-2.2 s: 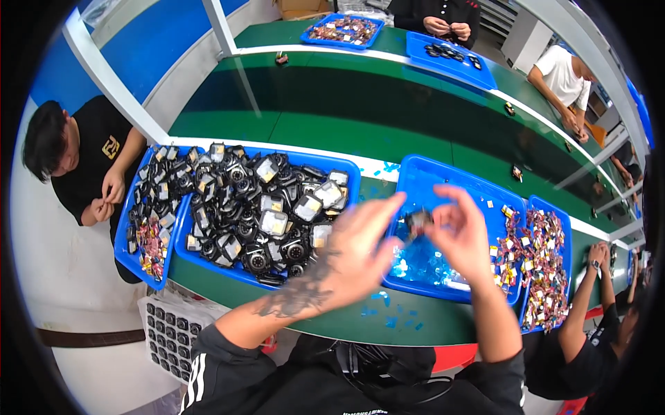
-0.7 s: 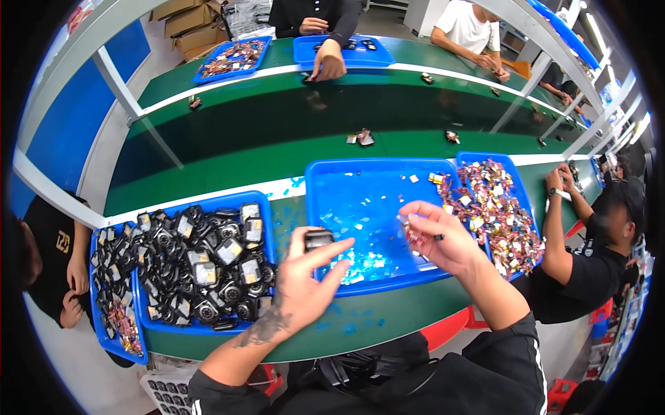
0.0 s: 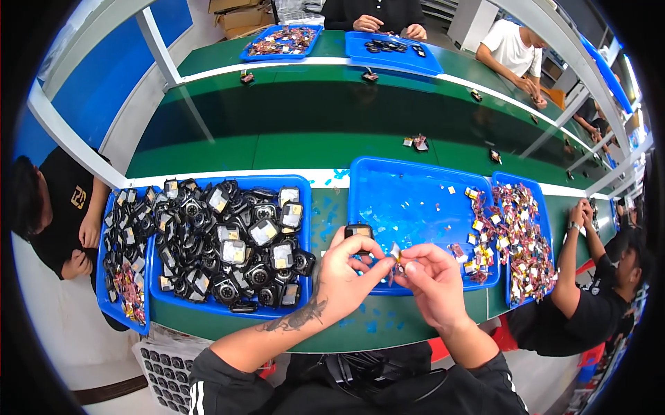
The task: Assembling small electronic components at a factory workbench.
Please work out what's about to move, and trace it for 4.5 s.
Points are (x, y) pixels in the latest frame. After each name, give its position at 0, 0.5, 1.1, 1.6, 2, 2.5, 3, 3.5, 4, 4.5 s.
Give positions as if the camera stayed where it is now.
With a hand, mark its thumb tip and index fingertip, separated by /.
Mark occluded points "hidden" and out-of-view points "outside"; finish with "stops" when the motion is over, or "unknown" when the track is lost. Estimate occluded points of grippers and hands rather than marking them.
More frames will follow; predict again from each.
black watch case: (359, 232) (387, 256) (381, 255) (368, 243) (371, 232) (390, 235) (389, 238) (382, 231) (388, 249) (389, 258)
small battery with red wires: (397, 259) (409, 276) (407, 279) (395, 261) (402, 251) (389, 255) (389, 271) (390, 253) (395, 278) (394, 278)
left hand: (388, 261)/(384, 254) (402, 292)/(402, 282) (394, 282)/(395, 274) (392, 271)/(392, 262) (377, 250)/(384, 218) (382, 255)/(390, 223) (382, 260)/(389, 229) (373, 249)/(375, 210) (383, 267)/(395, 251) (384, 271)/(394, 261)
right hand: (413, 264)/(406, 250) (418, 274)/(422, 250) (414, 271)/(412, 271) (414, 247)/(415, 223) (410, 251)/(407, 242) (392, 250)/(395, 243) (388, 251)/(395, 247) (394, 262)/(400, 246) (409, 262)/(413, 256) (413, 267)/(415, 259)

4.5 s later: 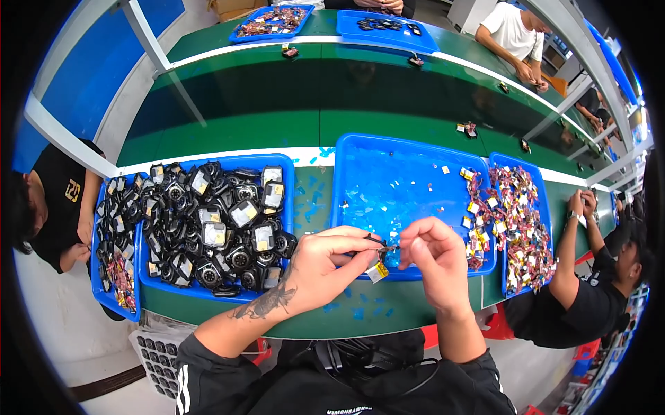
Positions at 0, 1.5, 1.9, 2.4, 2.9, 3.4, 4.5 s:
black watch case: (374, 242) (359, 226) (360, 228) (363, 225) (367, 226) (362, 232) (391, 127)
small battery with red wires: (379, 264) (358, 253) (363, 249) (364, 251) (374, 251) (368, 255) (386, 120)
left hand: (368, 255)/(379, 245) (350, 231)/(331, 232) (353, 231)/(353, 210) (357, 231)/(357, 215) (370, 245)/(363, 215) (368, 243)/(358, 221) (268, 249)/(272, 229)
right hand: (399, 251)/(401, 243) (379, 248)/(383, 243) (387, 244)/(390, 238) (384, 240)/(388, 236) (385, 239)/(394, 229) (380, 241)/(389, 219) (393, 123)/(400, 112)

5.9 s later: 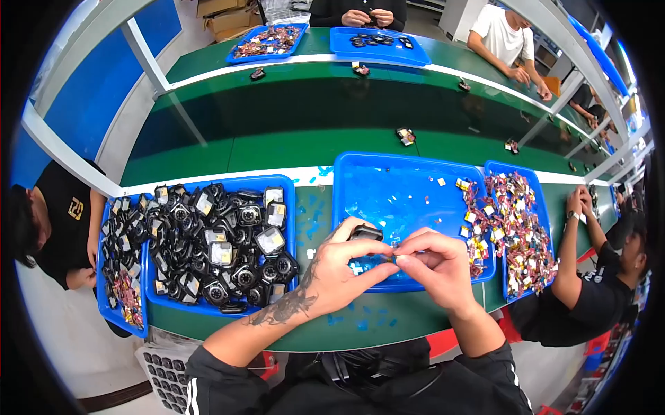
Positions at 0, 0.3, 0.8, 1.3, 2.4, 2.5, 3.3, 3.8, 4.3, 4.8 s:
black watch case: (366, 234) (356, 244) (358, 237) (349, 230) (386, 237) (387, 237) (367, 238) (363, 259) (365, 258) (361, 247)
small battery with red wires: (396, 256) (376, 262) (384, 257) (378, 270) (393, 263) (396, 265) (379, 260) (361, 275) (358, 263) (354, 262)
left hand: (387, 266)/(390, 250) (387, 270)/(389, 260) (382, 262)/(382, 251) (364, 243)/(371, 208) (366, 253)/(374, 222) (366, 252)/(373, 220) (356, 257)/(372, 244) (362, 275)/(369, 263) (368, 275)/(374, 268) (362, 270)/(373, 245)
right hand: (399, 262)/(397, 255) (399, 264)/(397, 259) (397, 238)/(394, 218) (397, 248)/(392, 232) (381, 245)/(395, 237) (380, 245)/(395, 235) (387, 256)/(390, 243) (386, 266)/(390, 265) (389, 270)/(389, 255) (378, 265)/(387, 237)

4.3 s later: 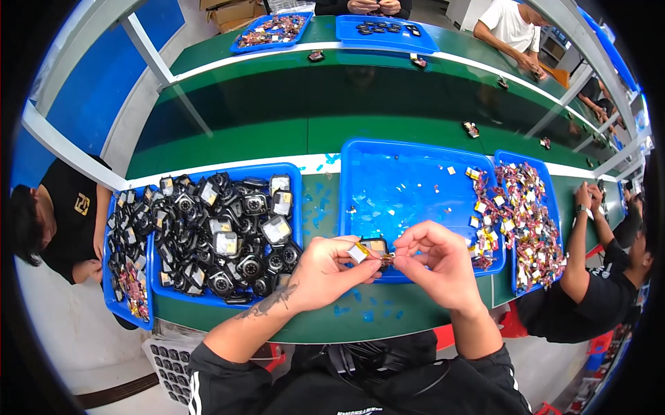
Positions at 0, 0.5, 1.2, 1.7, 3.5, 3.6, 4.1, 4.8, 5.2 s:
black watch case: (373, 248) (367, 236) (358, 160) (412, 119) stops
small battery with red wires: (366, 254) (360, 253) (360, 177) (403, 110) stops
black watch case: hidden hidden hidden (297, 226) (362, 222) (366, 224) (354, 218) (371, 217) (387, 221)
small battery with red wires: hidden hidden hidden hidden (398, 244) (398, 247) (381, 249) (383, 245) (384, 239)
left hand: (376, 265)/(382, 258) (370, 260)/(381, 234) (301, 219)/(296, 196) (287, 223)/(285, 215) (392, 258)/(391, 236) (391, 258)/(390, 241) (380, 246)/(379, 236) (370, 229)/(369, 184) (379, 240)/(388, 210)
right hand: (397, 260)/(398, 244) (386, 255)/(395, 226) (396, 162)/(399, 135) (429, 105)/(434, 101) (402, 249)/(399, 239) (404, 246)/(403, 238) (413, 240)/(414, 229) (390, 240)/(388, 229) (387, 237)/(388, 225)

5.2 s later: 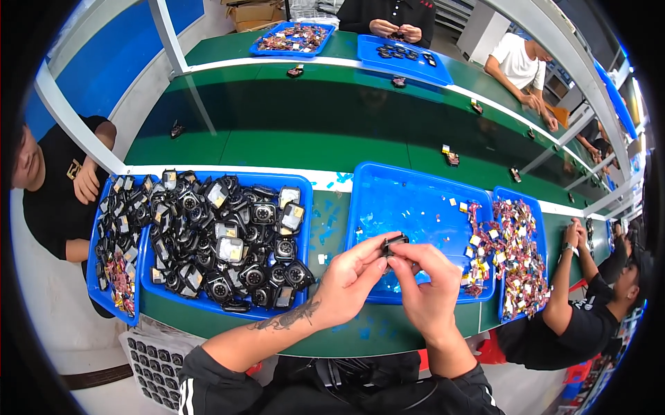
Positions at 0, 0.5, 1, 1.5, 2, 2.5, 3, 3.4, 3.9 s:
black watch case: (394, 244) (399, 249) (397, 250) (391, 240) (387, 252) (386, 260) (391, 252) stops
small battery with red wires: (391, 260) (392, 264) (394, 267) (395, 270) (395, 281) (390, 293) (394, 285) (389, 283) (388, 278)
left hand: (385, 261)/(396, 233) (386, 270)/(397, 239) (386, 269)/(396, 240) (378, 257)/(386, 219) (376, 274)/(396, 256) (382, 282)/(389, 268) (387, 276)/(400, 254) (383, 273)/(393, 236) (385, 268)/(388, 240)
right hand: (394, 259)/(397, 248) (397, 263)/(400, 258) (395, 263)/(401, 261) (374, 283)/(383, 261) (405, 282)/(407, 273) (413, 276)/(413, 269) (401, 271)/(418, 259) (398, 267)/(416, 250) (396, 264)/(410, 242)

